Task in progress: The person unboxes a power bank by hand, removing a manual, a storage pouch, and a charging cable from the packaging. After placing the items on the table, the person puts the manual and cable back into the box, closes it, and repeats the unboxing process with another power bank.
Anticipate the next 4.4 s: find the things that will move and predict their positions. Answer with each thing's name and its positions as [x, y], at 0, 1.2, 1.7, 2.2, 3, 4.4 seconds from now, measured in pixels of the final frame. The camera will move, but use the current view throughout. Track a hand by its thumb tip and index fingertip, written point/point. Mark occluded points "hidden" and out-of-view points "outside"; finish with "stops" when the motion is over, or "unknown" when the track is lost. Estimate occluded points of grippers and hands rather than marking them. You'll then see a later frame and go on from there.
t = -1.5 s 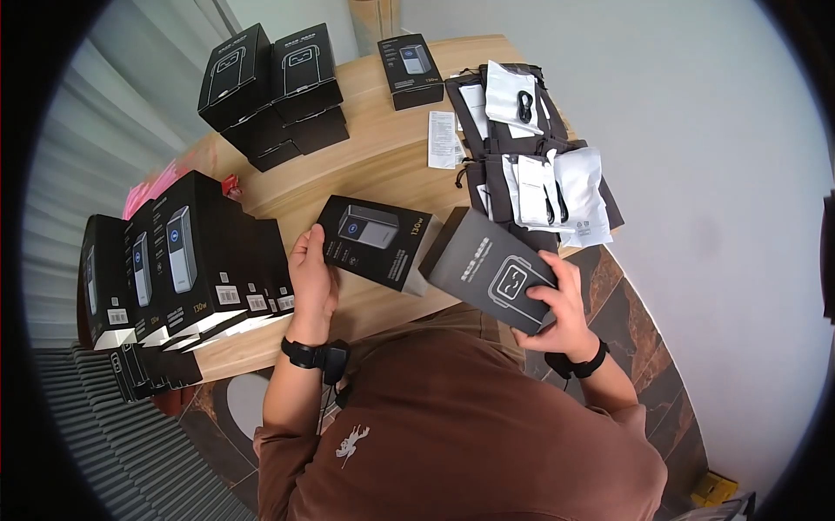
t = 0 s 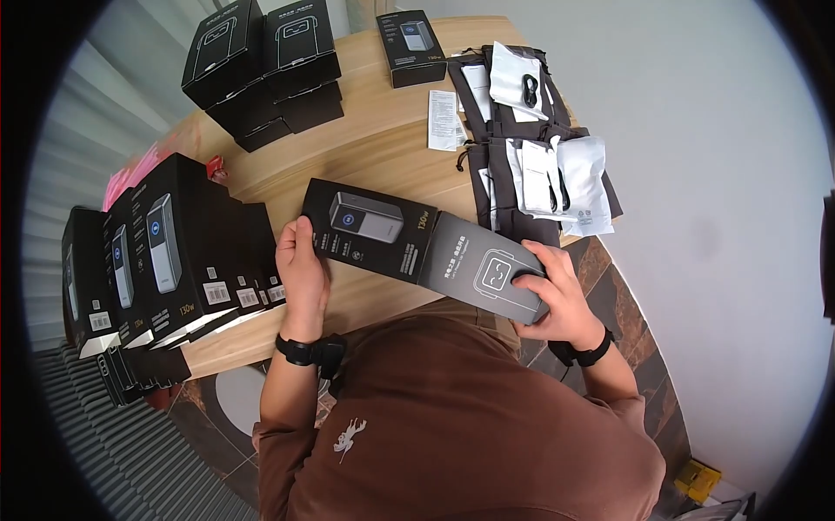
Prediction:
black printed power bank box sleeve: [369, 229] [407, 251] outside [452, 13] [450, 25] [458, 25]
left hand: [299, 217]/[313, 225] [366, 255]/[352, 211] [357, 287]/[361, 267] [348, 282]/[351, 260] [347, 276]/[352, 259] [350, 266]/[347, 272]
right hand: [522, 314]/[520, 282] [440, 316]/[431, 246] [507, 7]/outside [444, 32]/[466, 9] [461, 61]/[459, 13] [308, 43]/[353, 14]

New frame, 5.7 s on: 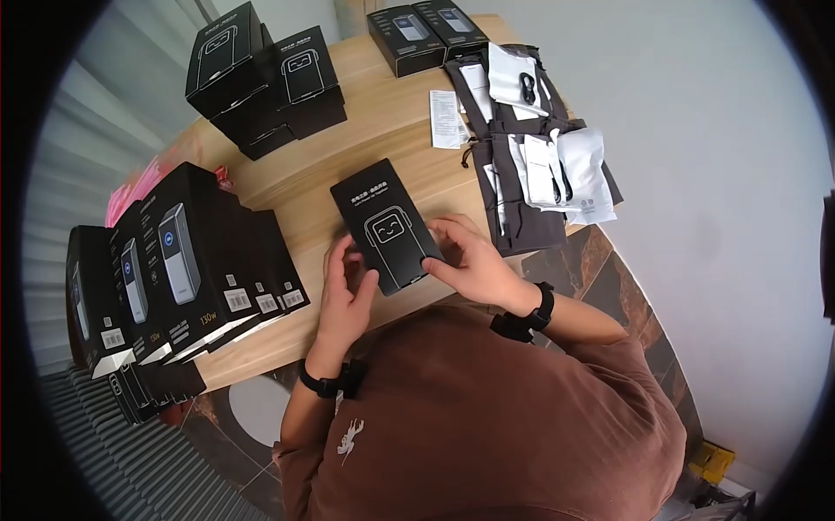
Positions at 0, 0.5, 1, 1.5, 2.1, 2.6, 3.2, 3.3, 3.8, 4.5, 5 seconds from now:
black inner box with robot drawing: [386, 227] [384, 228] [392, 242] [396, 254] [390, 255] [388, 254] [379, 248] [381, 247] [372, 254] [373, 262] [377, 260]
white folded paper manual: [445, 119] [445, 119] [445, 119] [445, 119] [445, 119] [445, 119] [445, 119] [441, 122] [420, 112] [367, 255] [369, 253]
left hand: [373, 275]/[350, 238] [355, 287]/[340, 230] [388, 254]/[350, 207] [343, 275]/[322, 227] [390, 308]/[384, 297] [410, 326]/[406, 289] [402, 320]/[432, 281] [404, 318]/[433, 277] [408, 319]/[413, 288] [381, 312]/[381, 293] [377, 294]/[378, 259]
right hand: [430, 264]/[429, 225] [425, 279]/[420, 209] [373, 132]/[374, 131] [418, 167]/[420, 126] [448, 260]/[453, 252] [426, 215]/[420, 209] [444, 140]/[455, 118] [446, 141]/[462, 114] [432, 145]/[435, 136] [405, 279]/[384, 232] [412, 225]/[410, 184]

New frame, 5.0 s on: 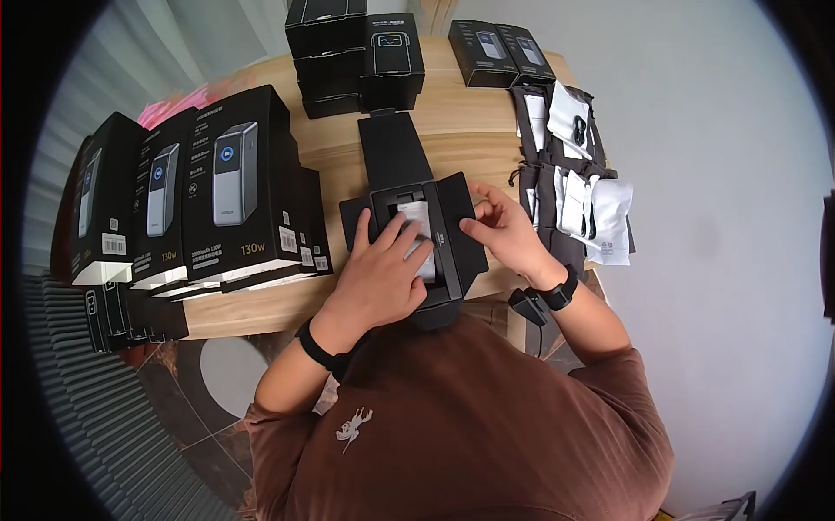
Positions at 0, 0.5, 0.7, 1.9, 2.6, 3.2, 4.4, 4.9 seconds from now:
black inner box with robot drawing: [415, 247] [415, 246] [418, 247] [420, 241] [437, 247] [431, 228] [416, 219] [518, 175]
black printed power bank box sleeve: [240, 178] [240, 178] [240, 178] [240, 178] [240, 178] [240, 178] [240, 178] [401, 210]
left hand: [415, 278]/[424, 245] [411, 273]/[410, 248] [393, 302]/[387, 264] [416, 298]/[432, 282] [421, 316]/[432, 293] [422, 292]/[414, 256] [219, 269]/[202, 256] [356, 325]/[372, 305]
right hand: [462, 222]/[467, 185] [457, 227]/[458, 188] [448, 239]/[445, 208] [441, 164]/[444, 146] [485, 115]/[482, 112] [468, 283]/[452, 267] [431, 280]/[443, 217] [539, 228]/[539, 187]

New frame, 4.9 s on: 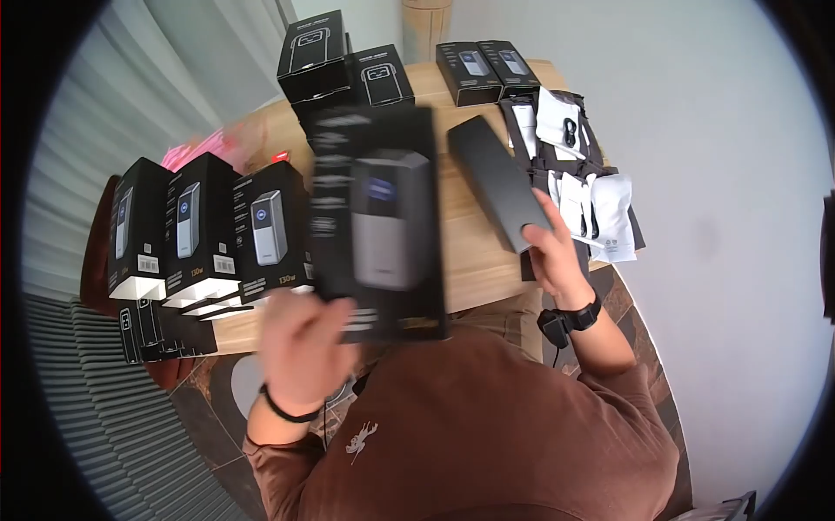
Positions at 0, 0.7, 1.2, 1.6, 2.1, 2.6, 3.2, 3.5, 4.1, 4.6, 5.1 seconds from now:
black inner box with robot drawing: [498, 182] [535, 314] [536, 296] [533, 291] [529, 298] hidden hidden hidden hidden hidden hidden
black printed power bank box sleeve: [378, 224] [439, 240] [432, 244] [436, 243] [459, 255] [481, 293] [475, 252] [524, 47] [513, 46] [516, 56] [516, 56]
black inner box with robot drawing: [382, 79] [382, 79] [382, 79] [382, 79] [382, 79] [382, 79] [382, 79] [382, 79] [382, 79] [382, 79] [420, 112]
left hand: [340, 321]/[346, 299] [420, 201]/[407, 190] [393, 203]/[401, 212] [394, 211]/[402, 220] [433, 242]/[429, 226] [445, 269]/[451, 241] [401, 268]/[414, 233] [419, 290]/[433, 269] [437, 276]/[444, 260] [432, 266]/[437, 255] [424, 259]/[426, 246]
right hand: [524, 230]/[523, 191] [583, 356]/[562, 308] [569, 337]/[564, 308] [557, 330]/[554, 305] [545, 331]/[543, 311] [505, 353]/[522, 289] [528, 286]/[493, 216] [540, 76]/[553, 52] [501, 61]/[537, 50] [414, 79]/[440, 73] [449, 118]/[449, 126]

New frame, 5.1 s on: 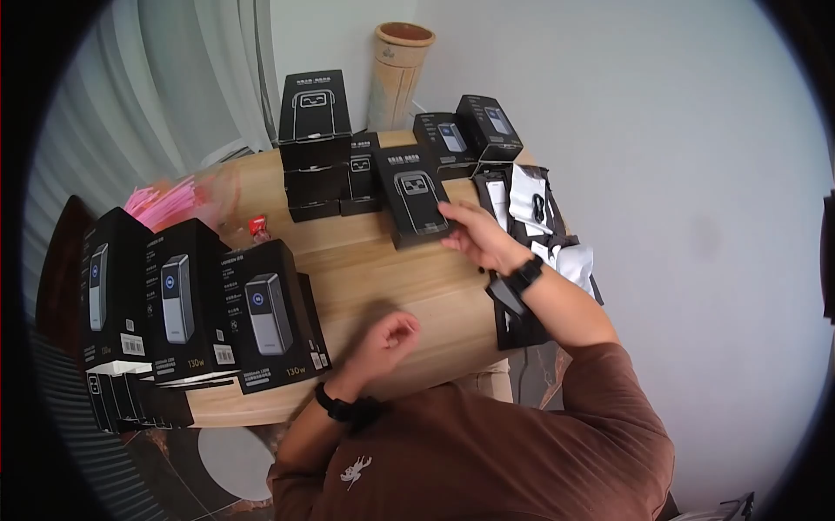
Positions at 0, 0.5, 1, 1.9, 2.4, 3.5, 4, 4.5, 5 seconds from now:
black inner box with robot drawing: [414, 195] [427, 312] [440, 316] [439, 319] [452, 322] [457, 321] [458, 323] [469, 284] [469, 284]
translucent white plastic bag: [528, 198] [528, 198] [528, 198] [528, 198] [528, 198] [526, 200] [540, 200] [474, 333] [467, 349]
coiled black charging cable: [539, 208] [539, 208] [539, 208] [539, 208] [539, 208] [539, 206] [552, 208] [498, 321] [484, 336]
left hand: [415, 338]/[416, 325] [402, 346]/[394, 316] [398, 354]/[395, 312] [386, 334]/[369, 297] [427, 355]/[434, 343] [452, 384]/[447, 364] [454, 386]/[451, 362] [446, 345]/[438, 303] [429, 355]/[426, 310]
right hand: [442, 204]/[438, 210] [455, 341]/[458, 318] [459, 361]/[472, 308] [461, 258]/[470, 233] [480, 329]/[484, 324] [529, 220]/[548, 212] [548, 217]/[549, 215] [502, 334]/[499, 321] [489, 350]/[485, 339]

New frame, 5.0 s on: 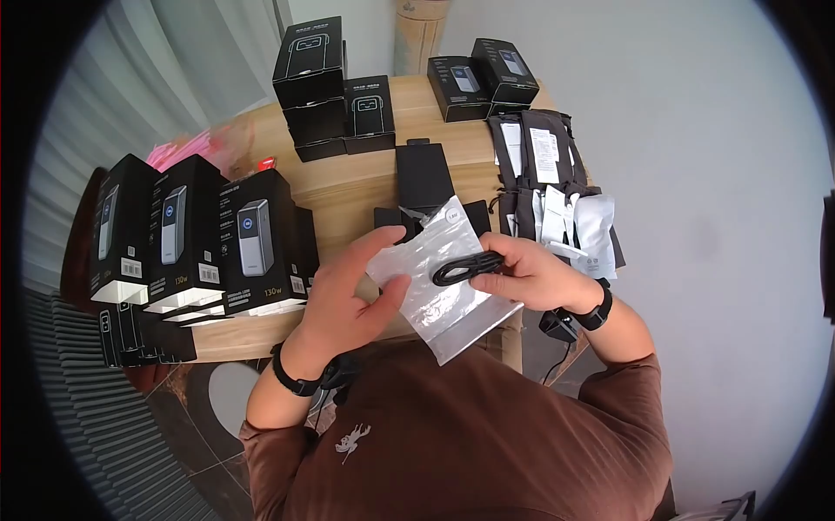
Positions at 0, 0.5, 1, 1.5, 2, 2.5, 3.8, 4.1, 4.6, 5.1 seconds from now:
translucent white plastic bag: [445, 280] [444, 285] [448, 300] [441, 307] [453, 346] [448, 366] [428, 263] [452, 257] [451, 299] [459, 305]
coiled black charging cable: [468, 268] [466, 275] [462, 282] [512, 218] [462, 289] [452, 319] [445, 246] [459, 260] [446, 289] hidden
left hand: [398, 281]/[393, 226] [401, 282]/[403, 247] [407, 289]/[410, 270] [420, 297]/[413, 289] [450, 337]/[421, 324] [444, 328]/[415, 320] [392, 275]/[371, 209] [431, 294]/[422, 248] [433, 295]/[439, 278] [420, 279]/[430, 272]
right hand: [472, 284]/[470, 273] [470, 292]/[466, 280] [468, 298]/[465, 285] [523, 225]/[509, 210] [493, 284]/[481, 273] [481, 334]/[482, 323] [486, 277]/[496, 262] [503, 270]/[502, 259] [485, 298]/[475, 294] [478, 290]/[487, 280]

